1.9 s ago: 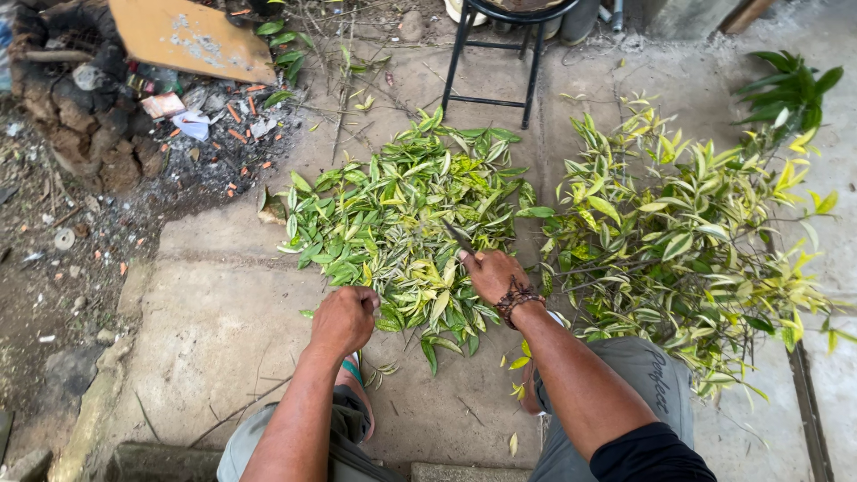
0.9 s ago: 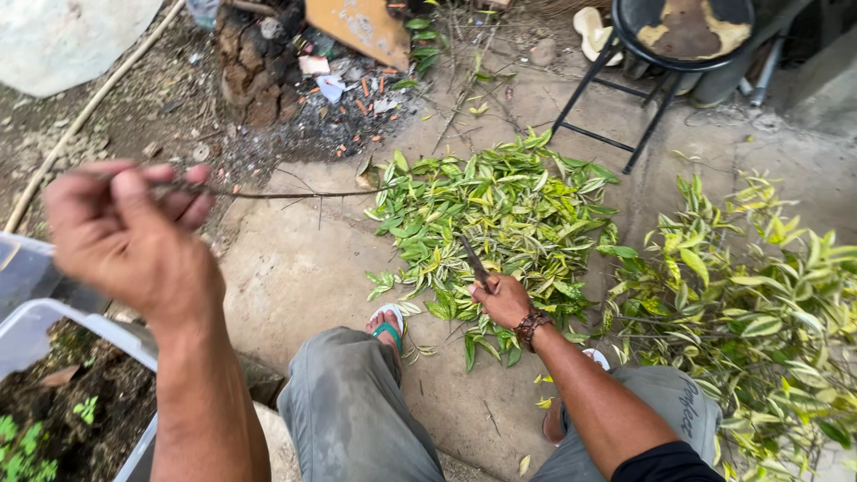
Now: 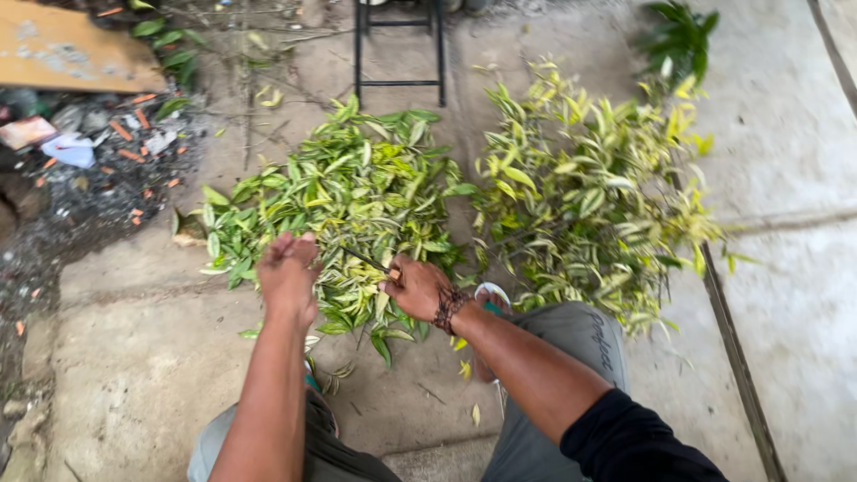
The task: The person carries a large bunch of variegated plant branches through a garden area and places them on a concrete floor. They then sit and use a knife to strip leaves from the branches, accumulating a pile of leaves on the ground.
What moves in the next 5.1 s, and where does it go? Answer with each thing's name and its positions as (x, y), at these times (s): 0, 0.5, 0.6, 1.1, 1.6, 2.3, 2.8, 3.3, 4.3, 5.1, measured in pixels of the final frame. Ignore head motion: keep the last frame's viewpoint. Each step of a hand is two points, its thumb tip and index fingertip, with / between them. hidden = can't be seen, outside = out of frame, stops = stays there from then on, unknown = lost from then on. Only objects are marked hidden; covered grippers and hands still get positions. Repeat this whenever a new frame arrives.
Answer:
knife with dark blade: (372, 262) (522, 243) (539, 248) (524, 234) (558, 226) (624, 263) (621, 258) (525, 317) (465, 248) (415, 292)
branch with variegated leaves: hidden hidden hidden (595, 192) (633, 168) (758, 130) (727, 104) (506, 128) (283, 168) (171, 177)
left hand: (303, 239)/(287, 236) (376, 296)/(370, 293) (389, 289)/(382, 285) (396, 277)/(390, 272) (394, 285)/(379, 275) (366, 311)/(350, 297) (359, 313)/(343, 297) (384, 284)/(345, 267) (282, 289)/(273, 274) (283, 258)/(294, 235)
right hand: (383, 285)/(397, 278) (507, 269)/(514, 270) (517, 270)/(521, 268) (503, 238)/(504, 243) (541, 231)/(537, 231) (578, 259)/(587, 261) (606, 267)/(603, 261) (494, 317)/(497, 315) (433, 284)/(435, 279) (388, 318)/(388, 315)

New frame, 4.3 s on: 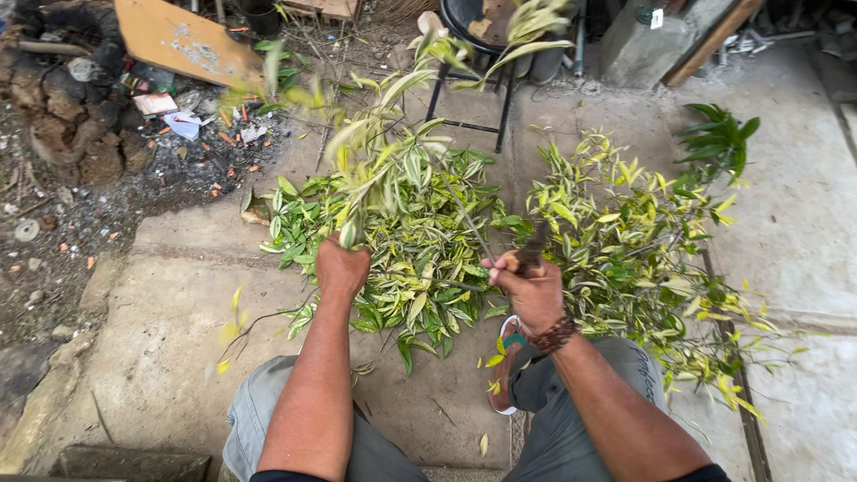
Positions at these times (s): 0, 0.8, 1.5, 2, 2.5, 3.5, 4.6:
knife with dark blade: (532, 248) (480, 278) (456, 205) (438, 218) (432, 210) (429, 213) (413, 224)
branch with variegated leaves: (395, 154) (318, 138) (184, 222) (176, 238) (195, 227) (209, 229) (210, 243)
left hand: (359, 258)/(353, 245) (384, 221)/(391, 208) (261, 254)/(262, 249) (233, 272)/(237, 268) (248, 262)/(248, 260) (260, 263)/(272, 262) (264, 261)/(272, 258)
right hand: (496, 275)/(500, 270) (451, 296)/(453, 292) (449, 225)/(454, 234) (436, 231)/(438, 230) (430, 223)/(434, 229) (424, 223)/(433, 232) (416, 235)/(426, 236)

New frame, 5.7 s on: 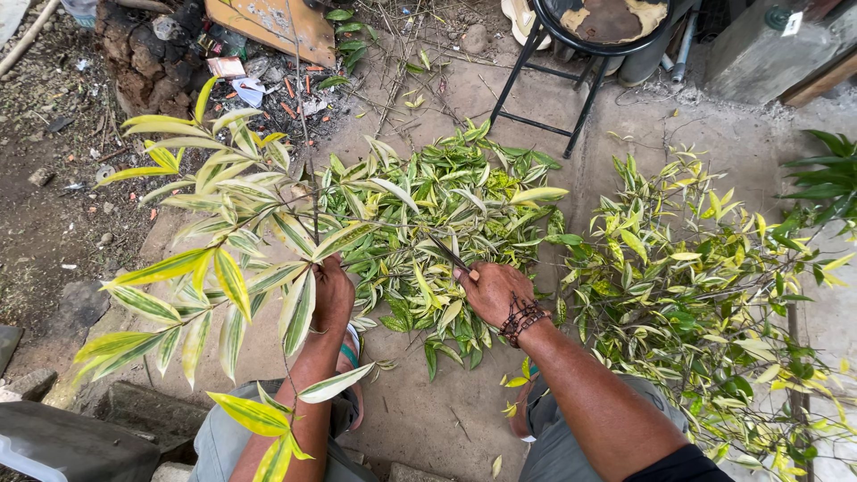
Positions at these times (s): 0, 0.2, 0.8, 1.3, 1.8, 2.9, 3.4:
knife with dark blade: (450, 256) (449, 255) (447, 257) (446, 254) (450, 261) (439, 272) (473, 232)
branch with variegated leaves: (281, 234) (282, 233) (281, 232) (282, 231) (275, 230) (341, 227) (311, 233)
left hand: (332, 270)/(332, 264) (326, 271)/(324, 269) (336, 269)/(335, 259) (339, 270)/(339, 259) (333, 260)/(339, 256) (385, 260)/(387, 261) (334, 265)/(346, 252)
right hand: (455, 272)/(471, 283) (455, 271)/(469, 282) (453, 273)/(471, 286) (452, 269)/(469, 279) (450, 274)/(467, 282) (432, 273)/(457, 288) (464, 248)/(475, 255)

